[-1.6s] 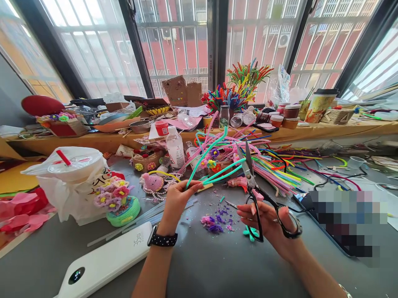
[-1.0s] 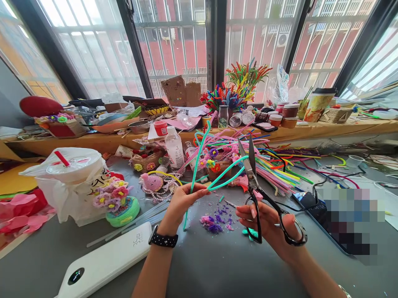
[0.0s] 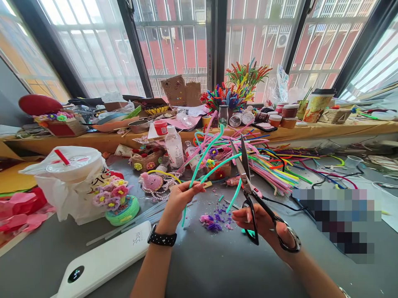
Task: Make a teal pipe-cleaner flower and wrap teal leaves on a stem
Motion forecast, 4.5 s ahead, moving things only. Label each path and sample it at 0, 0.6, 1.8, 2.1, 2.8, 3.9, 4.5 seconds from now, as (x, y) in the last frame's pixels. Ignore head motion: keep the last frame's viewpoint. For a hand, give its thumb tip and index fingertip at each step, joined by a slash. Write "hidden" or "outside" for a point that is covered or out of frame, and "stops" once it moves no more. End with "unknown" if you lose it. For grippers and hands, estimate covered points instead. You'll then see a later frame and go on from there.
large black-handled scissors: (251, 191) (295, 228) (302, 240) stops
teal pipe cleaner: (208, 170) (178, 155) (219, 169) (220, 169) (227, 179) stops
left hand: (204, 185)/(206, 188) (179, 174)/(183, 173) (214, 190)/(215, 202) (216, 192)/(221, 202) (220, 201)/(219, 214) (223, 205)/(221, 217) (220, 204)/(219, 217)
right hand: (283, 228)/(250, 222) (301, 252)/(299, 246) (219, 171)/(215, 176) (219, 171)/(216, 177) (249, 163)/(244, 163) (248, 162)/(244, 162) (248, 163)/(244, 158)

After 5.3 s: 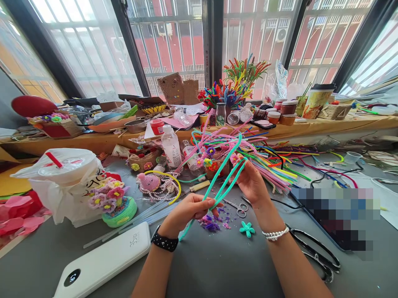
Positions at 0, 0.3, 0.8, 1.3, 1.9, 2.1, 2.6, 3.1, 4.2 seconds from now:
large black-handled scissors: (298, 242) (298, 242) (298, 242) (298, 242) (298, 242) (298, 242) (298, 242) (290, 234) (288, 229)
teal pipe cleaner: (222, 179) (224, 179) (223, 180) (224, 180) (223, 180) (223, 180) (214, 171) (203, 167) (196, 168)
left hand: (216, 201)/(218, 216) (217, 204)/(217, 218) (217, 204)/(216, 219) (217, 206)/(219, 217) (217, 207)/(220, 216) (218, 206)/(219, 217) (212, 193)/(216, 200) (204, 187)/(207, 193) (195, 183)/(197, 183)
right hand: (246, 162)/(243, 160) (245, 163)/(243, 160) (245, 163)/(243, 161) (249, 161)/(244, 158) (245, 162)/(242, 160) (246, 163)/(243, 161) (271, 155)/(266, 151) (315, 266)/(309, 257) (313, 262)/(286, 251)

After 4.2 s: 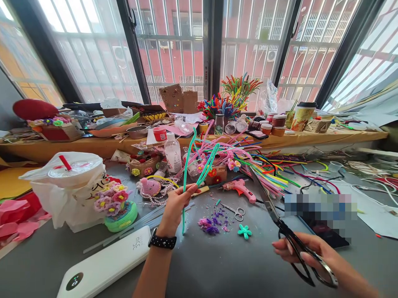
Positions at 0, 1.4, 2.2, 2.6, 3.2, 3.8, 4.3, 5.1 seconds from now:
large black-handled scissors: (282, 226) (220, 204) (259, 182) (261, 188) (260, 195) (266, 193) (290, 229) (294, 231)
teal pipe cleaner: (200, 172) (188, 166) (223, 180) (234, 197) (232, 201) (221, 191) (208, 194) (236, 188)
left hand: (199, 186)/(200, 187) (187, 181)/(187, 179) (210, 194)/(211, 191) (216, 200)/(223, 196) (207, 196)/(211, 196) (192, 193)/(200, 190) (194, 200)/(194, 195) (211, 199)/(214, 199)
right hand: (303, 253)/(281, 248) (248, 224)/(228, 229) (298, 216)/(256, 207) (298, 227)/(252, 203) (291, 233)/(255, 220) (262, 214)/(261, 214) (298, 248)/(298, 241) (241, 183)/(235, 187)

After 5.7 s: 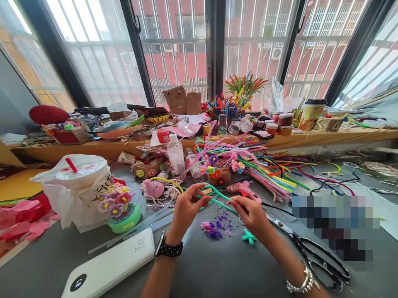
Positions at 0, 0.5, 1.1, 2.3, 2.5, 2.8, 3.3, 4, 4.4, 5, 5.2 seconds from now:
large black-handled scissors: (297, 241) (297, 241) (297, 241) (297, 241) (297, 241) (297, 241) (297, 241) (297, 241) (302, 248) hidden (249, 202)
teal pipe cleaner: (215, 195) (218, 202) (222, 204) (222, 206) (222, 204) (221, 208) (225, 212) (218, 193) (219, 195) (209, 182) (200, 177)
left hand: (210, 197)/(207, 186) (215, 202)/(213, 197) (211, 200)/(213, 204) (211, 201)/(210, 204) (211, 200)/(209, 205) (209, 201)/(209, 209) (225, 215)/(232, 211) (205, 202)/(210, 201) (205, 202)/(212, 200) (202, 192)/(203, 192) (197, 188)/(197, 189)
right hand: (233, 203)/(228, 207) (231, 206)/(231, 214) (236, 208)/(233, 210) (236, 211)/(240, 216) (236, 209)/(235, 211) (236, 209)/(235, 213) (229, 213)/(229, 215) (317, 260)/(308, 246) (314, 262)/(312, 259) (307, 251)/(280, 242) (275, 223)/(248, 219)

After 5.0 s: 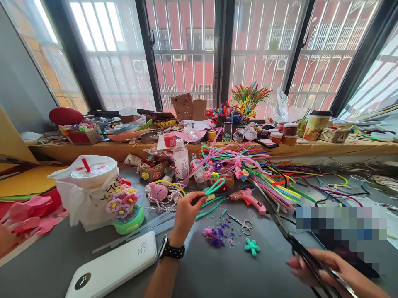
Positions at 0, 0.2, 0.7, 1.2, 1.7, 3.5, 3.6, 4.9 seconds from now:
large black-handled scissors: (292, 240) (260, 207) (242, 214) (240, 206) (249, 202) (293, 247) (295, 247) (305, 247)
teal pipe cleaner: (214, 188) (205, 182) (208, 183) (224, 191) (238, 198) (218, 197) (218, 197) (229, 201)
left hand: (207, 198)/(207, 197) (202, 193)/(202, 194) (202, 196)/(203, 195) (212, 202)/(214, 201) (223, 213)/(225, 216) (206, 202)/(208, 202) (207, 203)/(209, 202) (206, 193)/(211, 200)
right hand: (313, 265)/(284, 255) (280, 233)/(253, 228) (268, 246)/(242, 255) (270, 239)/(245, 246) (283, 237)/(249, 238) (303, 268)/(307, 268) (313, 272)/(312, 265) (252, 198)/(251, 201)

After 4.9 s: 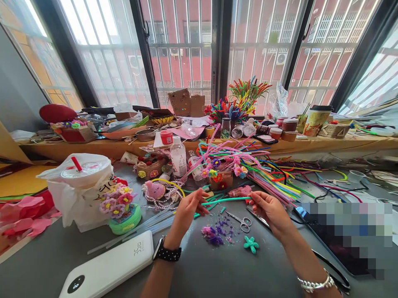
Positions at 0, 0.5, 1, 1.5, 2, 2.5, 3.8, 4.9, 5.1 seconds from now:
teal pipe cleaner: (228, 199) (230, 200) (240, 204) (240, 194) (249, 209) (232, 201) (228, 219) (221, 198) (221, 198)
teal pipe cleaner: (210, 207) (210, 207) (210, 207) (211, 204) (222, 190) (223, 202) (217, 208) (209, 199) (209, 199)
left hand: (204, 191)/(209, 198) (212, 203)/(210, 202) (202, 201)/(203, 200) (198, 212)/(203, 211) (209, 205)/(210, 204) (214, 204)/(212, 209) (232, 211)/(231, 208) (223, 203)/(222, 197) (223, 203)/(221, 198)
right hand: (251, 195)/(250, 198) (255, 195)/(252, 195) (265, 188)/(263, 192) (266, 187)/(266, 191) (270, 186)/(269, 191) (244, 205)/(243, 197) (230, 169)/(228, 162) (220, 187)/(217, 187) (219, 188)/(218, 187)

